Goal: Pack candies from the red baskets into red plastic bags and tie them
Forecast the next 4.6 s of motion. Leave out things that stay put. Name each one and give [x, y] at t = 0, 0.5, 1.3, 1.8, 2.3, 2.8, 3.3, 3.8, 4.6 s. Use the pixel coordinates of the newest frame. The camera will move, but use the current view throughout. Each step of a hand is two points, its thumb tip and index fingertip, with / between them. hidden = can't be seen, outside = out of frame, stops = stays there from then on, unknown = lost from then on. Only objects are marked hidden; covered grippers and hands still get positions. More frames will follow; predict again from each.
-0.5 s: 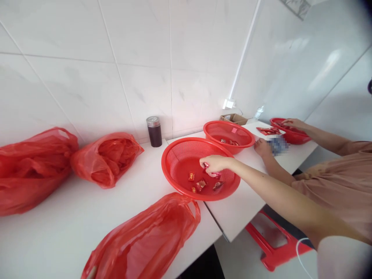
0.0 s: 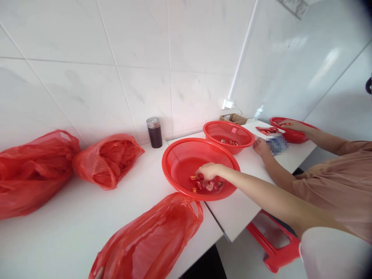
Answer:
red plastic bag: hidden [151, 242] [144, 242] [144, 242] [145, 242] [121, 256] outside [33, 254] [84, 241]
handful of red wrapped candies: [206, 183] [191, 166] [153, 231] [153, 231] [153, 231] [153, 231] hidden hidden hidden
few red and gold wrapped candies: [218, 186] [218, 186] [211, 185] [192, 184] [179, 176] [137, 230] hidden hidden hidden
right hand: [206, 188]/[201, 180] [183, 172]/[181, 168] [204, 190]/[200, 177] [196, 192]/[187, 180] [170, 191]/[170, 187] [178, 238]/[174, 233] [160, 171]/[149, 177] [140, 145]/[126, 155] [136, 219]/[136, 214]

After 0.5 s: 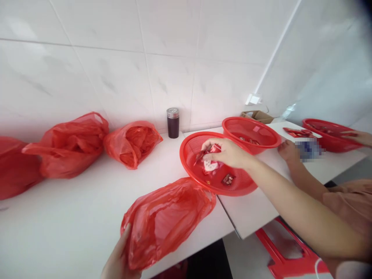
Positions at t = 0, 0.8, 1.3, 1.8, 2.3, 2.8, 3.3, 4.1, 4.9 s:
red plastic bag: [166, 221] [160, 220] [160, 220] [161, 219] [143, 226] [97, 241] [90, 204] [116, 207] [113, 205]
handful of red wrapped candies: [210, 157] [167, 212] [167, 212] [167, 212] [167, 212] hidden hidden hidden hidden
few red and gold wrapped candies: [227, 180] [226, 181] [205, 177] [197, 165] [156, 208] hidden hidden hidden hidden
left hand: [140, 229]/[143, 216] [132, 228]/[134, 213] unknown
right hand: [202, 163]/[199, 158] [219, 184]/[215, 171] [210, 185]/[201, 172] [189, 178]/[188, 175] [192, 222]/[188, 217] [186, 156]/[174, 161] [172, 128]/[159, 136] [156, 198]/[155, 194] [173, 184]/[170, 185]

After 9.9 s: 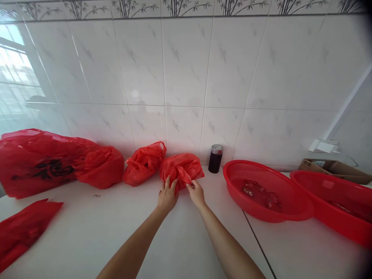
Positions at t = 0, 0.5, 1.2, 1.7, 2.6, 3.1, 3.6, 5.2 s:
red plastic bag: [184, 176] [204, 209] [199, 216] [190, 231] [187, 252] [187, 273] [209, 272] [201, 262]
handful of red wrapped candies: [261, 195] [261, 195] [261, 195] [261, 195] [261, 195] [261, 195] [261, 195] [232, 197]
left hand: [177, 194]/[178, 180] [194, 207]/[197, 200] [186, 243]/[186, 231] [174, 256]/[166, 254] [152, 256]/[157, 250] [145, 267]/[138, 258] outside/[186, 259] [175, 253]/[180, 247]
right hand: [189, 184]/[189, 186] [221, 217]/[226, 218] [216, 234]/[218, 212] [229, 238]/[229, 235] outside unknown

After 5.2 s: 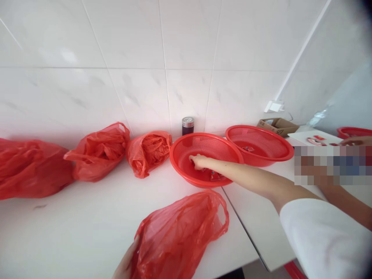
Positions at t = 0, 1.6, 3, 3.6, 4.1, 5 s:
red plastic bag: [177, 232] [167, 242] [163, 241] [135, 260] [136, 265] [135, 256]
handful of red wrapped candies: [203, 167] [176, 192] [167, 222] [157, 242] hidden hidden
few red wrapped candies: hidden [207, 169] [187, 159] hidden hidden hidden
left hand: [150, 237]/[156, 227] [133, 249]/[130, 236] [125, 254]/[123, 234] [64, 265]/[65, 233] unknown
right hand: [192, 167]/[192, 162] [178, 206]/[172, 191] [183, 167]/[182, 164] [194, 231]/[198, 230] [212, 173]/[198, 184] [174, 219]/[175, 211]

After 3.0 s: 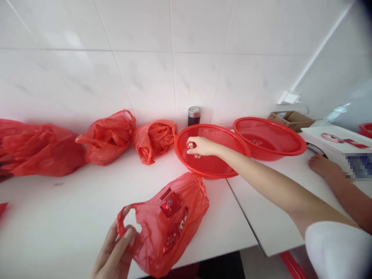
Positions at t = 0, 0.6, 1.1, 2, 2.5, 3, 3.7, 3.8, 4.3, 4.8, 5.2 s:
red plastic bag: [167, 222] [142, 235] [144, 237] [143, 230] [110, 244] [138, 235] [138, 235] [136, 237] [122, 243] [147, 225] [154, 226]
handful of red wrapped candies: [171, 205] [162, 222] hidden hidden hidden hidden hidden hidden hidden hidden hidden
left hand: [133, 230]/[131, 213] [80, 232]/[80, 207] unknown
right hand: [188, 156]/[187, 153] [197, 215]/[201, 215] [219, 159]/[204, 169] [178, 202]/[179, 196] [157, 236]/[154, 228] [179, 213]/[181, 213] [184, 206]/[184, 205] [176, 206]/[174, 201] [142, 192]/[144, 194] [151, 181]/[143, 174] [162, 186]/[164, 195]

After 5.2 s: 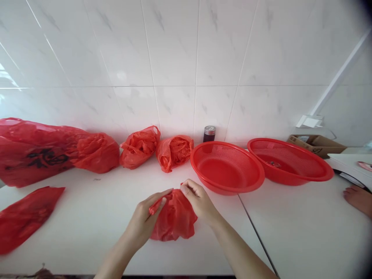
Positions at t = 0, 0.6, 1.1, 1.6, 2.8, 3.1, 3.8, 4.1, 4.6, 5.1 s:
red plastic bag: [174, 216] [168, 218] [173, 203] [168, 212] [163, 223] [164, 219] [166, 211] [165, 213] [160, 213] [150, 214]
left hand: [163, 199]/[170, 193] [150, 200]/[156, 202] [159, 191]/[162, 190] [141, 225]/[142, 239] [159, 213]/[154, 222] [155, 211]/[154, 211] [161, 202]/[159, 201] [150, 210]/[153, 204] [143, 214]/[149, 216] [146, 201]/[149, 205]
right hand: [183, 185]/[183, 194] [179, 189]/[179, 192] [185, 183]/[186, 184] [182, 176]/[181, 179] [168, 189]/[166, 191] [170, 189]/[170, 193] [172, 187]/[169, 186] [177, 180]/[174, 180] [180, 170]/[180, 165] [161, 177]/[158, 168]

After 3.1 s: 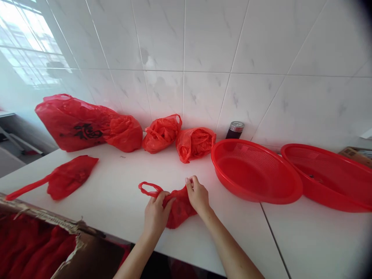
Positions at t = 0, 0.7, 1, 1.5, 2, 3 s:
red plastic bag: [179, 207] [181, 199] [180, 202] [178, 202] [170, 200] [78, 185]
left hand: [171, 197]/[170, 197] [177, 190]/[174, 189] [166, 195]/[169, 190] [160, 197]/[165, 201] [165, 187]/[167, 191] [68, 169]/[64, 167]
right hand: [187, 180]/[187, 184] [188, 178]/[185, 176] [196, 172]/[192, 172] [204, 163]/[203, 158] [186, 167]/[183, 157] [182, 193]/[182, 194]

